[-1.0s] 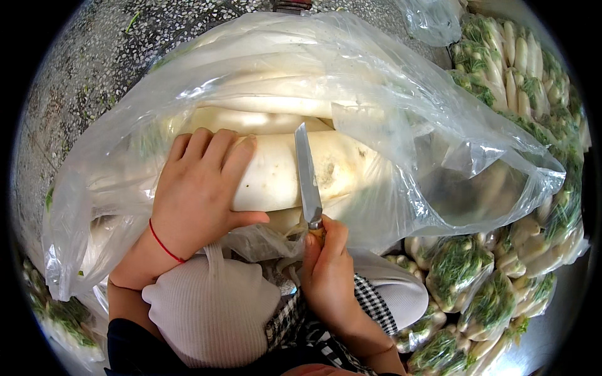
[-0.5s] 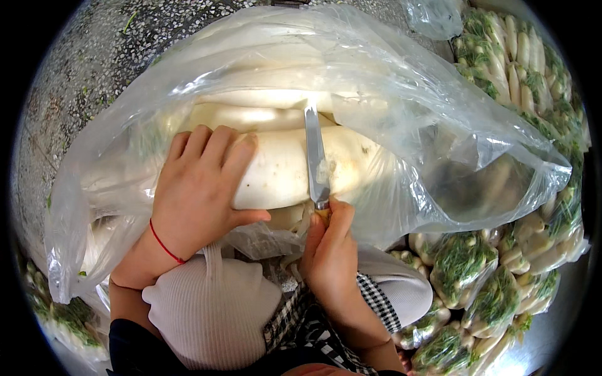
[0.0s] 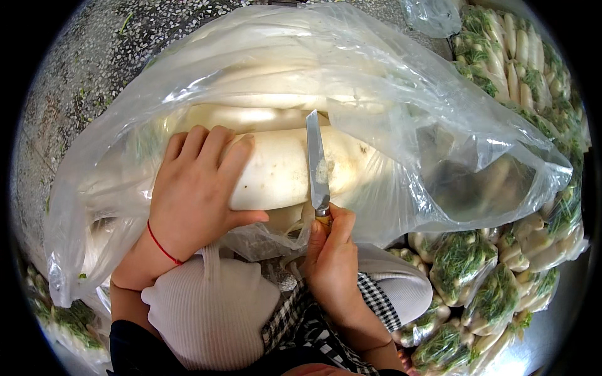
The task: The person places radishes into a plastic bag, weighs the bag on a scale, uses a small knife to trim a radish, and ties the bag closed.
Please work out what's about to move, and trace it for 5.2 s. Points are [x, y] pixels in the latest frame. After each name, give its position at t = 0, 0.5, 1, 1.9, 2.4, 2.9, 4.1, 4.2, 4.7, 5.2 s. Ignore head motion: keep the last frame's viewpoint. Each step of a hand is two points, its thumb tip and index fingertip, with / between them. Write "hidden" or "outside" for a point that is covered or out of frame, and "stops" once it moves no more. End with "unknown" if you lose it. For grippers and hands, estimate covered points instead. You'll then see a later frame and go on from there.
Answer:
small knife with yellow handle: [319, 175] [317, 176] [304, 196] [310, 189] [306, 192] [319, 168] [440, 211] [416, 199] [465, 290] [465, 290]
clear plastic bag of radishes: [310, 134] [310, 134] [310, 134] [310, 134] [310, 134] [310, 134] [310, 134] [325, 134] [334, 173] [367, 183]
large white radish: [268, 169] [266, 169] [266, 170] [268, 170] [266, 170] [268, 171] [324, 165] stops
left hand: [255, 216]/[243, 145] [259, 217]/[243, 143] [257, 216]/[241, 144] [257, 218]/[242, 144] [256, 213]/[246, 144] [256, 213]/[248, 146] [247, 218]/[294, 219] [186, 227]/[216, 285] unknown
right hand: [311, 228]/[332, 208] [312, 230]/[327, 211] [305, 247]/[321, 225] [308, 236]/[325, 219] [310, 239]/[323, 223] [319, 218]/[334, 203] [432, 218]/[446, 213] [405, 207]/[417, 201] [418, 229]/[444, 200] [458, 284]/[451, 280]

